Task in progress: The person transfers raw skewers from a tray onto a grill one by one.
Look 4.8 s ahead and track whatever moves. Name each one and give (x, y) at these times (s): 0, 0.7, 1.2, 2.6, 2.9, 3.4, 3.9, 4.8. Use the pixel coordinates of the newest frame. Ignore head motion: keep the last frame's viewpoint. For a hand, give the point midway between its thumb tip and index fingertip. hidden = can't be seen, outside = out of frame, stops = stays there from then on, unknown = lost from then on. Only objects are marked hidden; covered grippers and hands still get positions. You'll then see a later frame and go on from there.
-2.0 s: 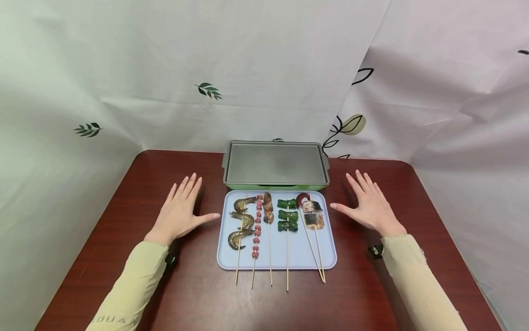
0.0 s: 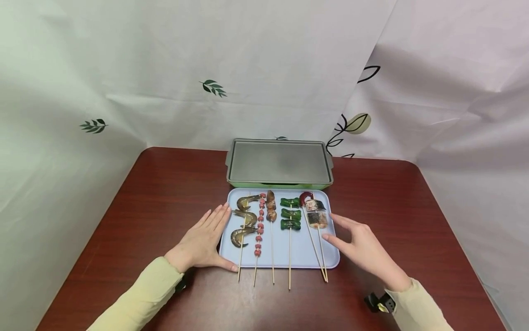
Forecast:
fish chunk skewer: (317, 222) (318, 222) (317, 221) (323, 183) (322, 160) (318, 164) stops
right hand: (324, 227) (318, 246) (319, 247) (327, 213) (324, 184) (317, 180) (318, 181) (323, 181)

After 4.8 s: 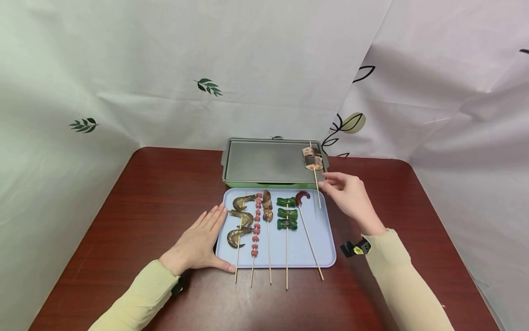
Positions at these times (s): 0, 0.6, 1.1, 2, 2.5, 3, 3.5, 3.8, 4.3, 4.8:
red octopus tentacle skewer: (303, 222) (303, 222) (303, 222) (304, 222) (305, 222) (306, 220) (301, 222) (294, 222) (285, 187) (294, 158)
right hand: (319, 181) (321, 210) (310, 237) (310, 251) (313, 252) (315, 251) (310, 255) (306, 255) (298, 226) (298, 190)

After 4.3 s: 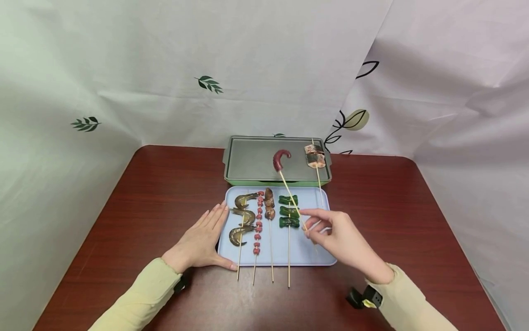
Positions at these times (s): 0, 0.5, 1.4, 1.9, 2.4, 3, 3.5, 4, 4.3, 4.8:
red octopus tentacle skewer: (287, 186) (296, 156) (300, 161) stops
right hand: (300, 224) (300, 188) (298, 180) (299, 178) (305, 178) (300, 208) (291, 239) (285, 248) stops

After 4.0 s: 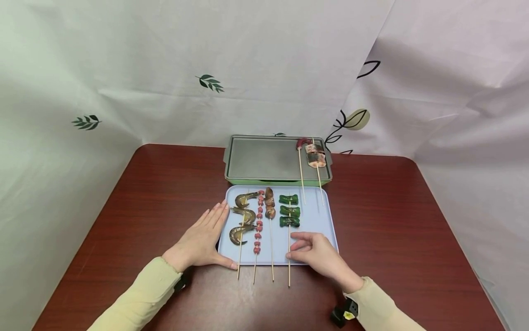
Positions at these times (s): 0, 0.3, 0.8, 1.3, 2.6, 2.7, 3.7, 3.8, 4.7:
green pepper skewer: (289, 221) (289, 221) (290, 220) (295, 219) (282, 208) (281, 201) (291, 153) (289, 153) (289, 158)
right hand: (285, 248) (284, 247) (285, 247) (297, 250) (291, 243) (289, 238) (291, 181) (290, 179) (287, 179)

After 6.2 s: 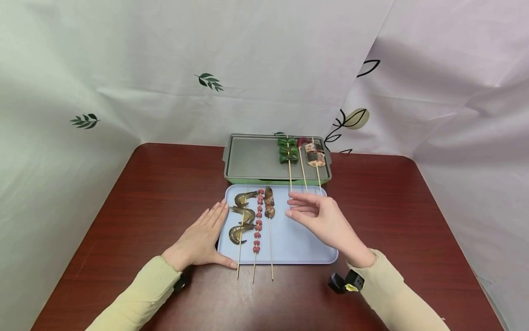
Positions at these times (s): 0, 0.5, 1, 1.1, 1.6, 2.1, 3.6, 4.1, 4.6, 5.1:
brown meat skewer: (270, 214) (270, 214) (270, 214) (270, 214) (268, 214) (271, 213) (260, 209) (266, 183) (279, 143) (274, 149)
right hand: (284, 206) (274, 231) (269, 244) (268, 245) (266, 245) (267, 246) (266, 248) (269, 223) (279, 180) (271, 175)

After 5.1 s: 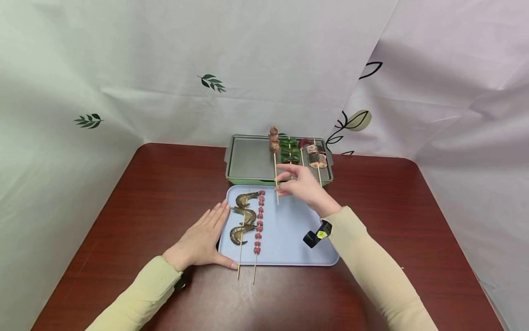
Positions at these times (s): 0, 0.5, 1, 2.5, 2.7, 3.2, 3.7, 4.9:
right hand: (272, 176) (272, 181) (274, 180) (274, 219) (271, 235) (261, 266) (254, 270) (259, 265)

